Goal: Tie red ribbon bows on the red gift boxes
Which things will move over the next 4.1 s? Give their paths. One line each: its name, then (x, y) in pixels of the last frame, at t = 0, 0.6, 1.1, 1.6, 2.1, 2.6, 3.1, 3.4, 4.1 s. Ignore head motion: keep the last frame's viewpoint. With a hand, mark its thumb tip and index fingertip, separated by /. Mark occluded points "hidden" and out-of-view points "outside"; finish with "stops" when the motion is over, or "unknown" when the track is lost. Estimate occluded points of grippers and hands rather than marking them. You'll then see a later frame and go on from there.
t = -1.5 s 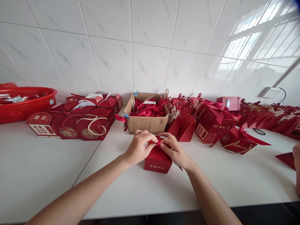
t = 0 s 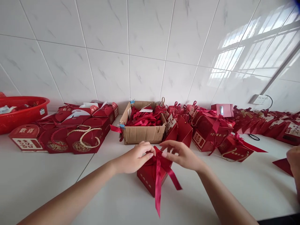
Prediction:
left hand: (154, 152)/(155, 159) (153, 153)/(155, 161) (152, 150)/(153, 158) (151, 149)/(152, 158) (151, 152)/(152, 156) (152, 154)/(152, 155) (151, 152)/(149, 155) (159, 150)/(153, 157) (161, 157)/(150, 155)
right hand: (163, 153)/(160, 148) (166, 157)/(156, 161) (167, 157)/(153, 160) (168, 158)/(152, 158) (167, 161)/(152, 162) (168, 161)/(152, 163) (167, 161)/(152, 161) (168, 159)/(153, 161) (169, 157)/(159, 162)

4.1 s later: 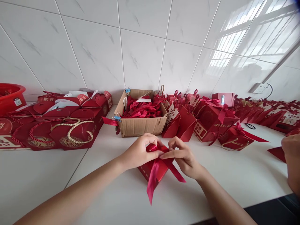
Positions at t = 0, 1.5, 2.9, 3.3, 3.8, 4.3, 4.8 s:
left hand: (163, 153)/(150, 151) (165, 156)/(153, 157) (162, 148)/(156, 150) (163, 152)/(159, 151) (163, 154)/(159, 154) (162, 151)/(159, 151) (166, 155)/(160, 153)
right hand: (173, 152)/(162, 158) (170, 143)/(174, 149) (180, 139)/(176, 143) (195, 195)/(182, 185) (154, 201)/(149, 182) (164, 174)/(157, 175) (175, 180)/(167, 181)

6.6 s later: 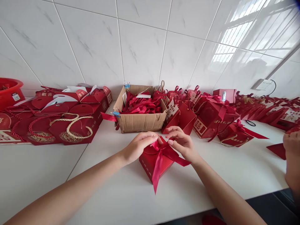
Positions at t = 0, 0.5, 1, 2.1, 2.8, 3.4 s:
red gift box with ribbon bow: (157, 161) (157, 161) (157, 164) (158, 162) (158, 177) (187, 143)
left hand: (158, 136)/(160, 147) (151, 142)/(153, 150) (160, 145)/(154, 151) (150, 136)/(151, 139) (155, 145)/(155, 142) (146, 136)/(145, 131)
right hand: (168, 142)/(166, 139) (160, 154)/(161, 153) (160, 155)/(161, 157) (183, 186)/(165, 141) (175, 215)/(169, 149) (196, 160)/(200, 117)

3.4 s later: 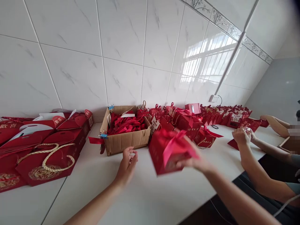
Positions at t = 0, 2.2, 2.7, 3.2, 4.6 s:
red gift box with ribbon bow: (170, 151) (181, 108) stops
red gift box with gold rope handle: (48, 160) (54, 162) (71, 168) (115, 184) (122, 184)
left hand: (136, 153)/(134, 149) (68, 163)/(42, 164) (70, 158)/(51, 159) (95, 164)/(92, 172) (105, 170)/(106, 165)

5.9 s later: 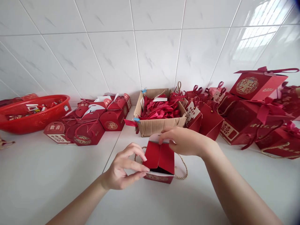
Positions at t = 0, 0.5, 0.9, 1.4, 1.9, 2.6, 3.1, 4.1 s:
red gift box with gold rope handle: (159, 162) (160, 166) (160, 168) (160, 168) (161, 168) (159, 172) stops
left hand: (143, 173)/(150, 175) (147, 192)/(145, 194) (151, 203)/(154, 146) (150, 201)/(155, 149) (150, 199)/(155, 148) (148, 210)/(158, 166) (147, 208)/(137, 163) (146, 207)/(138, 160)
right hand: (174, 144)/(159, 148) (159, 144)/(163, 152) (159, 145)/(167, 153) (180, 147)/(162, 140) (186, 150)/(163, 137) (182, 152)/(157, 141) (183, 151)/(159, 140) (184, 153)/(160, 140)

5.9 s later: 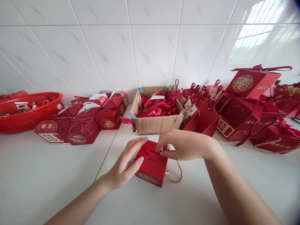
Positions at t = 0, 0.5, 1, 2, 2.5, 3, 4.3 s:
long red satin ribbon: hidden hidden (155, 113) hidden hidden hidden (187, 156)
left hand: (142, 157)/(148, 141) (141, 158)/(150, 149) (141, 158)/(150, 149) (141, 158)/(150, 149) (133, 150)/(145, 148) (135, 150)/(139, 149) (135, 151)/(147, 147)
right hand: (165, 154)/(160, 157) (159, 120)/(157, 113) (151, 123)/(154, 123) unknown

